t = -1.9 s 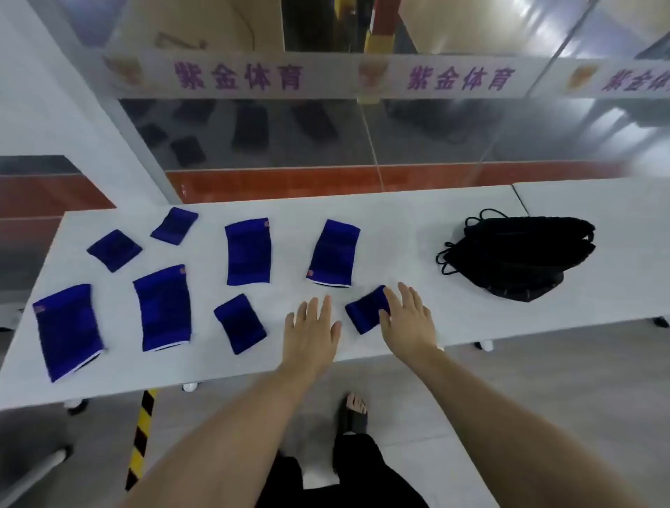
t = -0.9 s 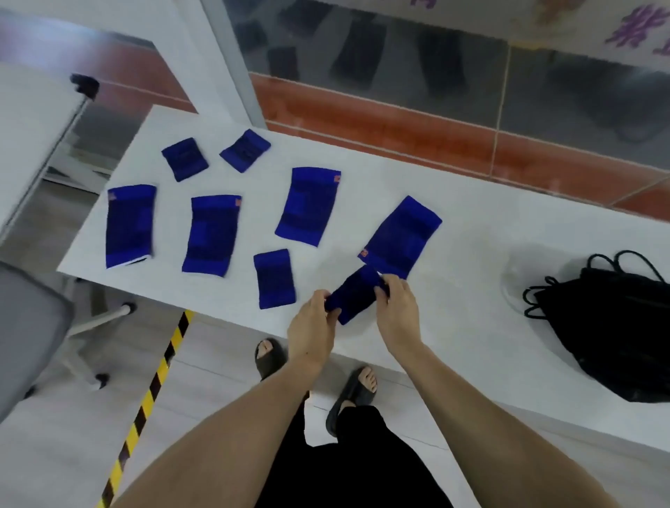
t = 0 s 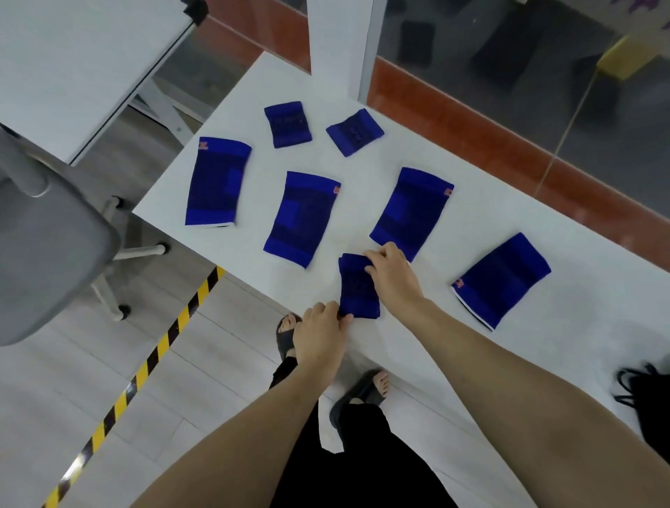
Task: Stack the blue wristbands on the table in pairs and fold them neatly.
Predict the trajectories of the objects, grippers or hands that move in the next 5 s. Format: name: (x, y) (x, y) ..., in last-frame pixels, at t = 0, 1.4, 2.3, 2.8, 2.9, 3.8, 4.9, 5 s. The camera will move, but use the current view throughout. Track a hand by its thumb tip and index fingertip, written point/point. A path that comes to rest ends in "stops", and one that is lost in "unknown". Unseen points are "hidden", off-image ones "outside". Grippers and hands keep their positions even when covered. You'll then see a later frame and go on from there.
small dark blue wristband: (359, 286) (369, 296) (368, 286) stops
small blue wristband: (355, 132) (355, 132) (355, 132) (355, 132) (355, 132) (355, 132) (345, 151) (346, 152)
small blue wristband: (288, 124) (288, 124) (288, 124) (288, 124) (288, 124) (288, 124) (306, 124) (308, 124)
left hand: (349, 311)/(339, 316) (346, 311)/(354, 298) (343, 308)/(354, 276) (338, 306)/(355, 273) (337, 305)/(357, 272) (318, 204)/(323, 187) (290, 158)/(307, 128) (292, 157)/(309, 127)
right hand: (370, 263)/(370, 258) (386, 323)/(381, 305) (384, 288)/(387, 272) (381, 295)/(386, 275) (381, 294)/(385, 274) (368, 195)/(373, 185) (356, 149)/(368, 140) (356, 149)/(370, 143)

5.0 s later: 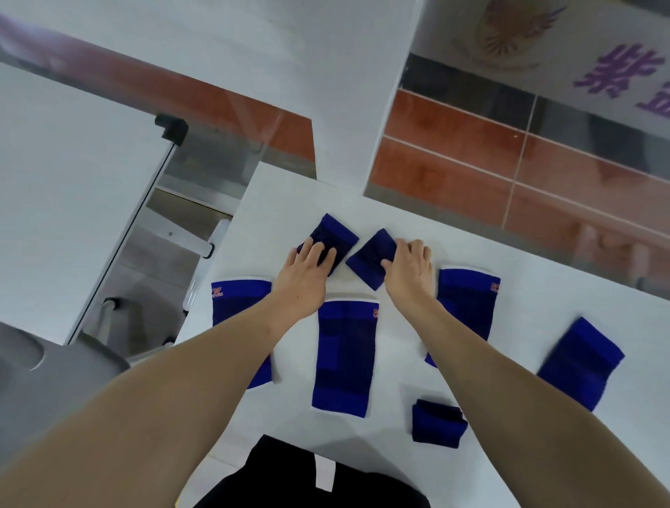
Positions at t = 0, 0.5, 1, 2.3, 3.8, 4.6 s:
small blue wristband: (373, 259) (360, 251) (329, 244) (352, 251) (345, 249) (344, 249)
small blue wristband: (329, 242) (328, 235) (326, 241) (351, 247) hidden hidden
left hand: (319, 282)/(330, 244) (332, 259)/(333, 251) (306, 251)/(302, 245) (333, 258)/(333, 246) (315, 276)/(333, 239) (322, 262)/(325, 237)
right hand: (387, 260)/(399, 247) (376, 254)/(377, 242) (349, 231)/(350, 222) (365, 265)/(364, 251) (355, 247)/(356, 239) (368, 252)/(372, 239)

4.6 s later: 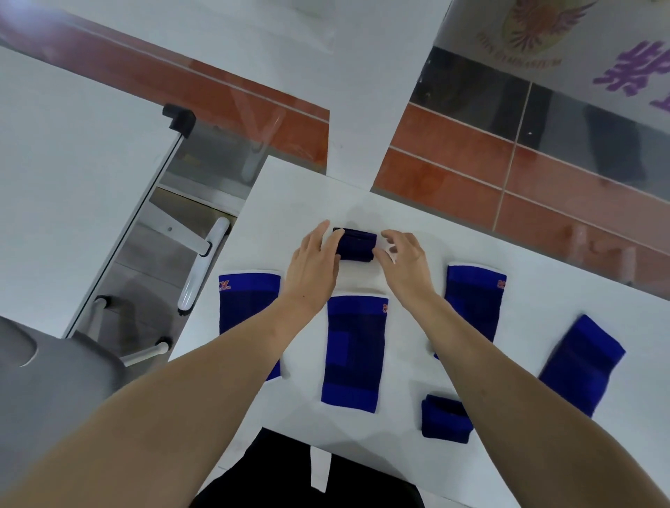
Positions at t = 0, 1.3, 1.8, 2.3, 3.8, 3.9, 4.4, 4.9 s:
large blue band with orange logo: (354, 352) (360, 365) (329, 348) (262, 347) (254, 329) (255, 331) (273, 285) (288, 327)
large blue band with orange logo: (248, 315) (248, 315) (248, 315) (248, 315) hidden hidden (272, 285) (286, 322)
left hand: (333, 256)/(336, 231) (351, 357)/(346, 333) (316, 347)/(327, 335) (230, 336)/(250, 318) (228, 310)/(229, 302) (231, 310)/(233, 305) (244, 288)/(253, 273) (256, 348)/(262, 337)
right hand: (379, 247)/(383, 234) (381, 337)/(381, 349) (350, 333)/(333, 327) (288, 328)/(278, 308) (267, 337)/(275, 301) (269, 339)/(274, 303) (299, 276)/(291, 270) (312, 347)/(308, 340)

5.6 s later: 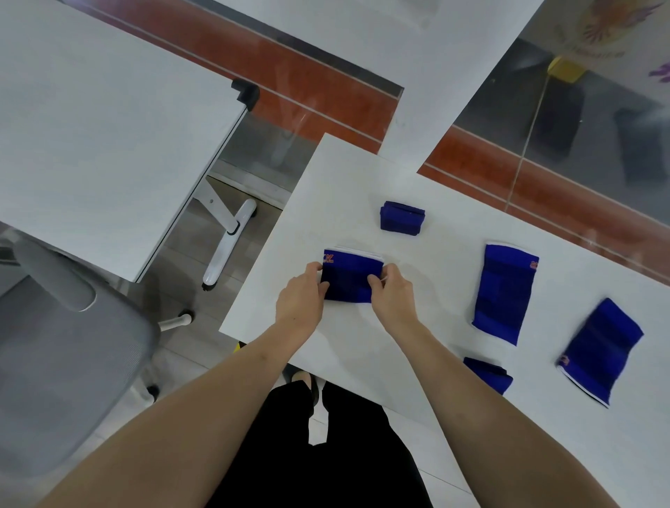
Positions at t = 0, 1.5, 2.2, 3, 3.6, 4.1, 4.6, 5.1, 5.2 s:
large blue band with orange logo: (600, 351) (600, 351) (603, 346) (607, 366) (588, 325) (525, 299) (514, 298) stops
left hand: (323, 280)/(318, 266) (465, 317)/(470, 300) (515, 342)/(520, 322) (536, 341)/(534, 326) (571, 319)/(570, 304) (516, 292)/(516, 259) (497, 295)/(503, 268) (518, 281)/(491, 257) (517, 278)/(498, 268)
right hand: (375, 275)/(378, 280) (527, 337)/(525, 330) (566, 378)/(576, 370) (604, 351)/(598, 351) (639, 313)/(639, 311) (561, 301)/(559, 277) (543, 298)/(550, 277) (538, 302)/(544, 281) (538, 303)/(543, 281)

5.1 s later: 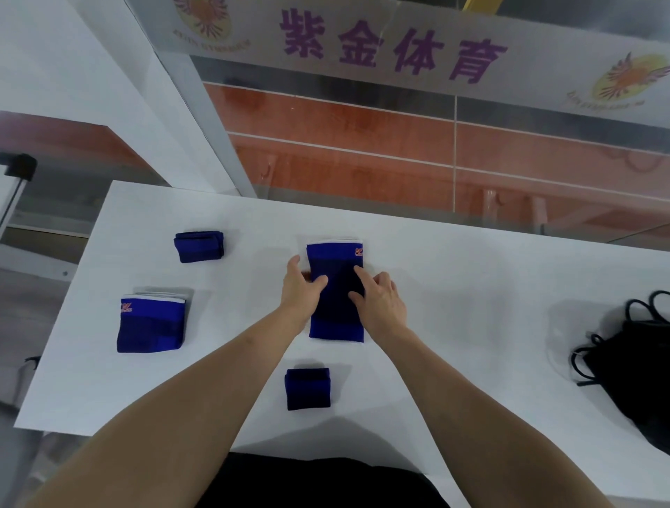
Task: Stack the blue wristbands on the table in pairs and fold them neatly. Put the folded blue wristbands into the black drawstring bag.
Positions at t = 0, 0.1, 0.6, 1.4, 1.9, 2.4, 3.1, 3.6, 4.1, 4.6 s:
small dark blue wristband: (308, 388) (308, 388) (308, 388) (308, 388) (308, 388) (308, 388) (308, 388) (309, 384) (293, 360) (279, 331)
large blue band with orange logo: (336, 291) (337, 292) (353, 271) (353, 298) (359, 296) (363, 298) (360, 289) stops
large blue band with orange logo: hidden hidden (352, 270) (353, 291) hidden hidden hidden hidden hidden hidden
left hand: (324, 275)/(301, 257) (323, 272)/(312, 266) (340, 257)/(342, 250) (326, 312)/(329, 304) (333, 295)/(323, 289) (356, 304)/(350, 272) (326, 312)/(329, 288) (269, 355)/(273, 340) (226, 334)/(235, 321) (193, 263)/(201, 250)
right hand: (354, 289)/(359, 265) (354, 290)/(359, 265) (384, 253)/(373, 246) (381, 305)/(381, 304) (385, 288)/(390, 289) (376, 310)/(384, 279) (372, 320)/(369, 300) (303, 404)/(311, 362) (284, 370)/(297, 350) (267, 338)/(278, 323)

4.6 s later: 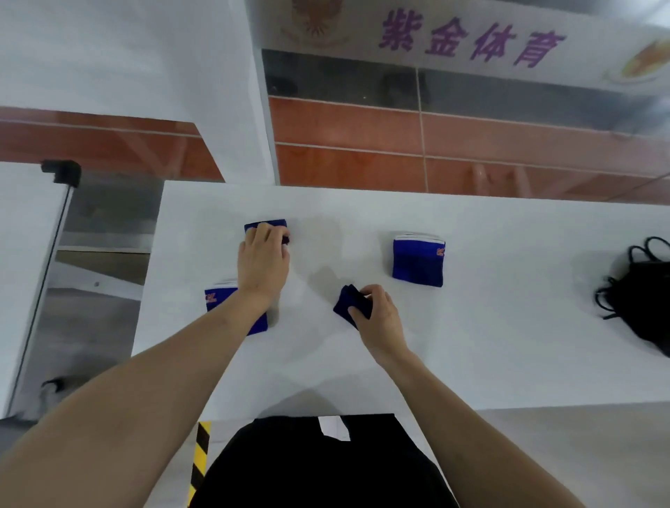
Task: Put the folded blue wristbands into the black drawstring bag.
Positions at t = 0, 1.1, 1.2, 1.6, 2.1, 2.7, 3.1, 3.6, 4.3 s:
small dark blue wristband: (353, 305) (426, 326) (468, 342) outside outside outside outside hidden hidden
small blue wristband: (267, 230) (373, 267) (412, 287) (602, 356) outside outside outside hidden hidden
left hand: (279, 247)/(283, 236) (375, 270)/(363, 248) (420, 290)/(408, 265) (645, 375)/(626, 340) outside outside outside outside outside
right hand: (353, 309)/(360, 294) (431, 326)/(441, 321) (475, 344)/(486, 338) outside outside outside outside outside outside

